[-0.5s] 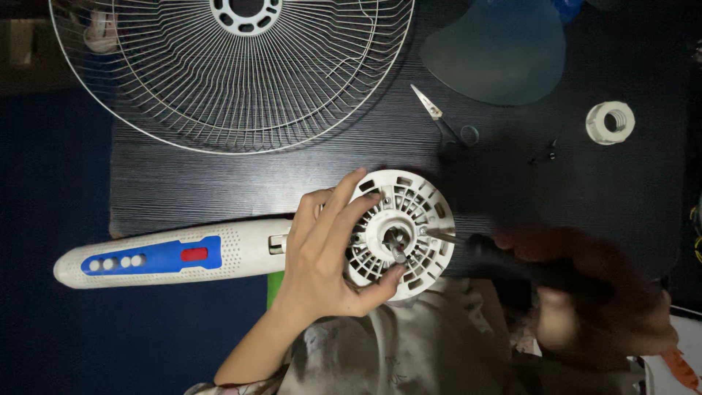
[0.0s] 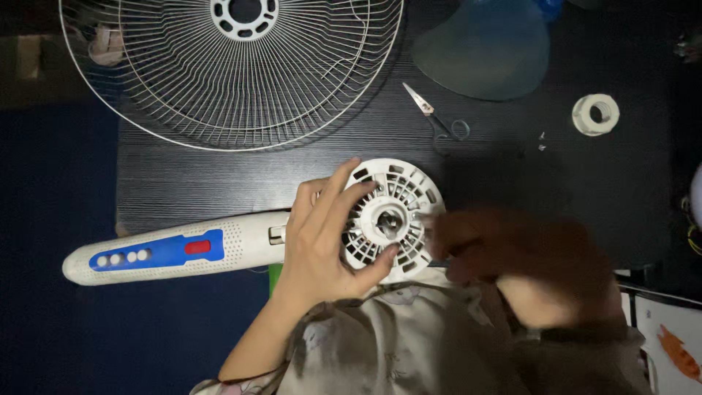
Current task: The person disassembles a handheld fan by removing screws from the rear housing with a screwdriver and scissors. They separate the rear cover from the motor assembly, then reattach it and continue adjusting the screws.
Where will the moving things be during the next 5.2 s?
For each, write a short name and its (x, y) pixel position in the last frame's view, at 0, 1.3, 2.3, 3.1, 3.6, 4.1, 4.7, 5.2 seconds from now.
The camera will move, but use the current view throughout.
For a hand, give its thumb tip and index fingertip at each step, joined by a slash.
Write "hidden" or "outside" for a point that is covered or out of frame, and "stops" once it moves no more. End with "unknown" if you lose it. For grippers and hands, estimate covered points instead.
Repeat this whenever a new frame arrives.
black-handled screwdriver: (483, 248) (436, 283) (434, 290) (523, 271) (675, 245) (648, 233) (551, 171) (558, 150)
white fan body with motor housing and blue panel: (269, 238) (256, 246) (249, 251) (265, 238) (254, 241) (249, 245) (260, 246) (258, 245)
left hand: (390, 247)/(366, 186) (442, 238)/(410, 196) (428, 230)/(436, 194) (421, 258)/(408, 171) (408, 237)/(411, 212) (412, 245)/(411, 212) (404, 239)/(402, 205) (396, 246)/(395, 208)
right hand: (471, 274)/(451, 247) (454, 220)/(443, 204) (457, 222)/(470, 198) (520, 207)/(495, 198) (682, 214)/outside (656, 206)/(662, 198) (539, 162)/(587, 140) (527, 180)/(567, 157)

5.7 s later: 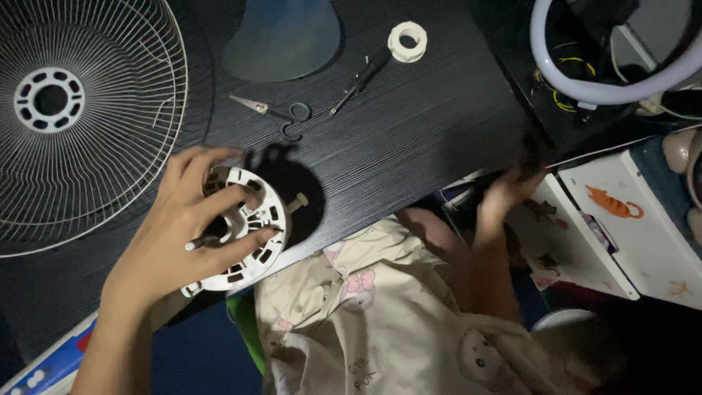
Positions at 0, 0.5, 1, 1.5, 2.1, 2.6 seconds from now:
small dark hand tool: hidden hidden hidden (533, 185) (515, 204) (497, 218)
left hand: (271, 243)/(254, 206) (268, 241)/(256, 202) (272, 245)/(259, 201) (440, 306)/(444, 283) (509, 200)/(512, 205) (496, 234)/(499, 209)
right hand: (520, 153)/(543, 147) (478, 114)/(471, 117) (466, 133)/(461, 135) (550, 171)/(543, 163) (545, 166)/(540, 150) (538, 201)/(530, 182)

